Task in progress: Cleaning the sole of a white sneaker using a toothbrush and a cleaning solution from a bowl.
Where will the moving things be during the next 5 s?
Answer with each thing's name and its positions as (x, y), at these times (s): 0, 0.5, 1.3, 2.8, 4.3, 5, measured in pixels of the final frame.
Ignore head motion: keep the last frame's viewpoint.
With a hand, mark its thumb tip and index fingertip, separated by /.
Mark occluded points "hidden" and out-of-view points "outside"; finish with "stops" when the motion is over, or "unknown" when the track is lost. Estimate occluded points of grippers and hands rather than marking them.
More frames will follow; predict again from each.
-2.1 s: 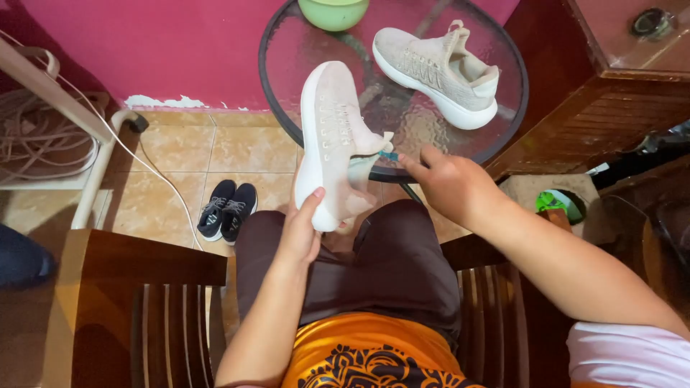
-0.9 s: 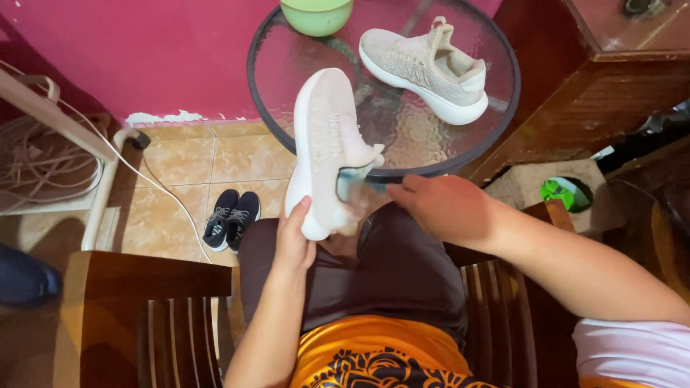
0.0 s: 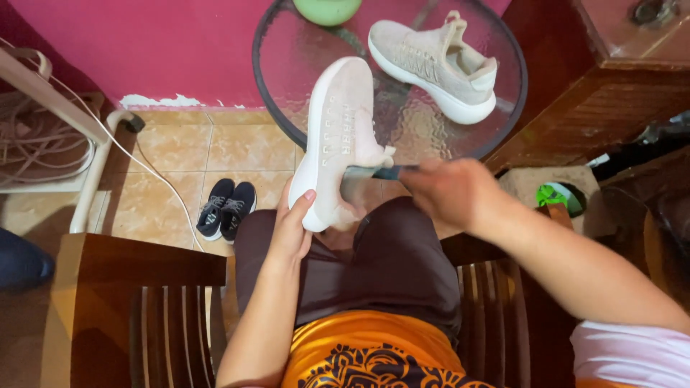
blue toothbrush: (386, 174) (390, 176) (386, 195) (383, 209) (378, 163) (394, 161)
right hand: (416, 192)/(403, 181) (421, 194)/(422, 189) (408, 202)/(398, 197) (402, 211)/(389, 203) (414, 185)/(402, 176) (428, 181)/(416, 179)

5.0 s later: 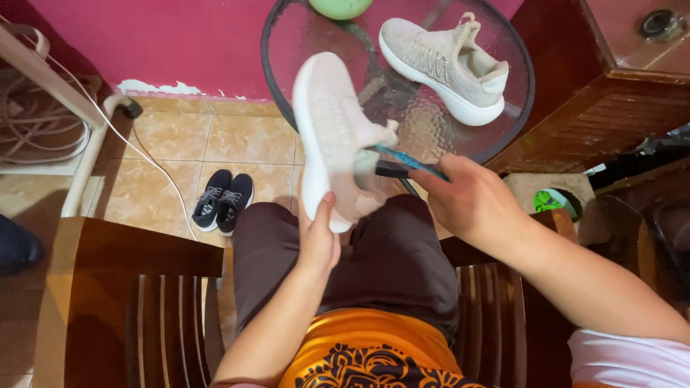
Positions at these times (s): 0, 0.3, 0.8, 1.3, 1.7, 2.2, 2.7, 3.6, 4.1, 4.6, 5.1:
white sneaker: (333, 140) (341, 143) (350, 146) (346, 140) (343, 138) (344, 138) (348, 140) stops
blue toothbrush: (405, 160) (406, 155) (405, 160) (403, 164) (384, 198) (397, 172) (399, 195) (395, 214) (396, 174) (399, 209) (404, 185)
left hand: (328, 190)/(304, 168) (342, 193)/(311, 164) (343, 195)/(320, 166) (335, 188)/(313, 158) (319, 181)/(309, 161) (323, 187)/(309, 159) (324, 191)/(310, 163) (325, 191)/(314, 163) (327, 191)/(312, 160) stops
right hand: (438, 182)/(426, 179) (420, 170)/(405, 167) (436, 166)/(414, 159) (434, 178)/(423, 174) (414, 198)/(398, 200) (433, 187)/(416, 177) (431, 202)/(429, 201) (400, 221)/(387, 215) (416, 187)/(407, 168) (406, 215)/(390, 204) (418, 199)/(409, 182)

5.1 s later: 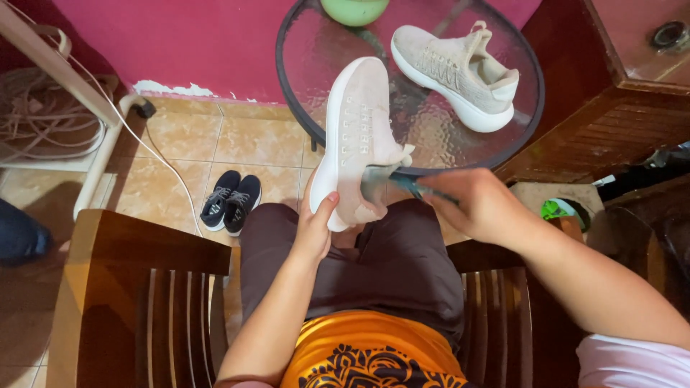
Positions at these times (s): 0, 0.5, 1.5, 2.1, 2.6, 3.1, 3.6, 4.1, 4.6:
blue toothbrush: (411, 185) (404, 168) (407, 179) (414, 160) (404, 162) (401, 164) (398, 164) (395, 168) (419, 150)
right hand: (424, 199)/(416, 183) (416, 182)/(412, 171) (416, 192)/(402, 181) (420, 172)/(420, 167) (421, 179)/(429, 179) (417, 180)/(426, 182) (417, 179)/(416, 172) (425, 182)/(434, 185) (444, 165)/(442, 157)

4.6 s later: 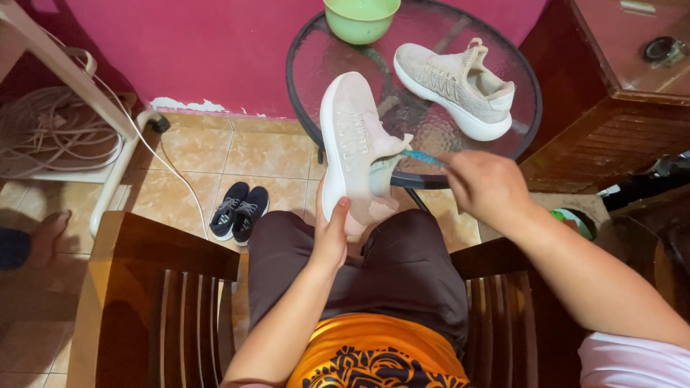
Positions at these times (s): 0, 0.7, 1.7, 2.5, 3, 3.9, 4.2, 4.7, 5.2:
white sneaker: (355, 153) (359, 155) (370, 157) (366, 160) (365, 158) (379, 162) stops
blue toothbrush: (420, 157) (399, 203) (397, 140) (382, 151) (405, 110) (407, 126) (406, 127) (402, 129) (408, 123)
left hand: (346, 194)/(328, 167) (349, 197)/(329, 171) (351, 203)/(335, 170) (343, 206)/(331, 172) (341, 208)/(328, 173) (360, 210)/(345, 176) (359, 207)/(344, 174) (362, 209)/(343, 176) (359, 212)/(340, 180)
right hand: (445, 171)/(443, 164) (428, 202)/(417, 202) (438, 159)/(424, 149) (417, 160)/(409, 149) (430, 131)/(425, 122) (434, 137)/(430, 132) (432, 139)/(427, 132) (424, 143)/(420, 133) (432, 135)/(427, 126)

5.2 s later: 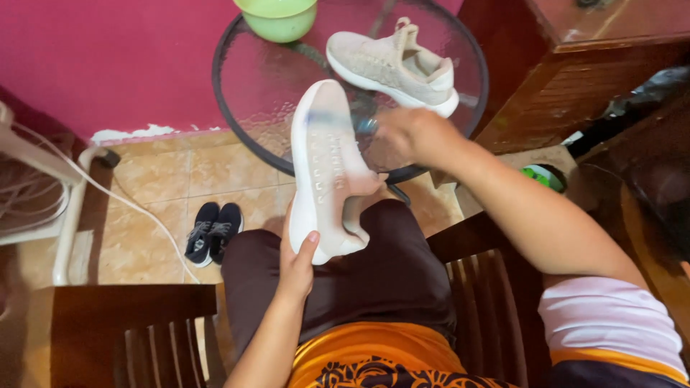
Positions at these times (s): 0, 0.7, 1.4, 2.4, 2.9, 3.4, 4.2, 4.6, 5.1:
white sneaker: (327, 171) (327, 171) (317, 157) (312, 156) (317, 168) (303, 166) (314, 167) (320, 162) (326, 161)
blue toothbrush: (351, 122) (352, 125) (341, 138) (336, 169) (347, 140) (365, 111) (357, 155) (344, 204) (359, 203)
left hand: (317, 229)/(292, 197) (315, 227)/(294, 196) (335, 219)/(290, 169) (318, 215)/(285, 177) (303, 228)/(285, 197) (274, 218)/(289, 205) (306, 224)/(311, 208) (296, 214)/(309, 202) (314, 217)/(310, 197)
right hand: (378, 131)/(372, 121) (378, 133)/(372, 119) (390, 143)/(363, 138) (388, 172)/(360, 167) (391, 145)/(374, 142) (403, 129)/(388, 118) (395, 162)/(371, 158) (376, 217)/(361, 204) (400, 216)/(399, 217)

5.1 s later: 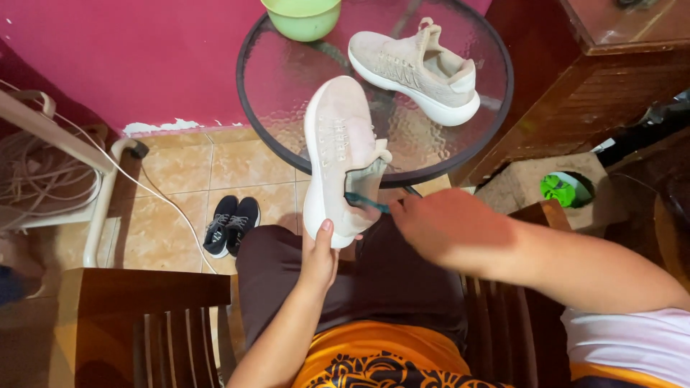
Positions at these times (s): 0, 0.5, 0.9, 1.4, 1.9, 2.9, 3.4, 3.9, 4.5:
white sneaker: (342, 161) (341, 164) (345, 164) (329, 162) (332, 163) (338, 164) (338, 165) (335, 169) (332, 171)
blue toothbrush: (372, 204) (374, 198) (379, 209) (366, 180) (373, 195) (382, 226) (388, 205) (393, 208) (372, 147)
left hand: (327, 216)/(325, 195) (330, 221)/(323, 200) (334, 222)/(326, 199) (315, 219)/(318, 201) (322, 221)/(315, 201) (326, 222)/(313, 196) (327, 224)/(308, 196) (324, 225)/(315, 201) (304, 225)/(316, 209)
right hand: (413, 219)/(412, 219) (409, 213)/(411, 208) (427, 218)/(418, 218) (398, 190)/(382, 185) (397, 203)/(389, 198) (400, 239)/(402, 229) (419, 202)/(410, 203) (430, 212)/(433, 207) (398, 156)/(383, 146)

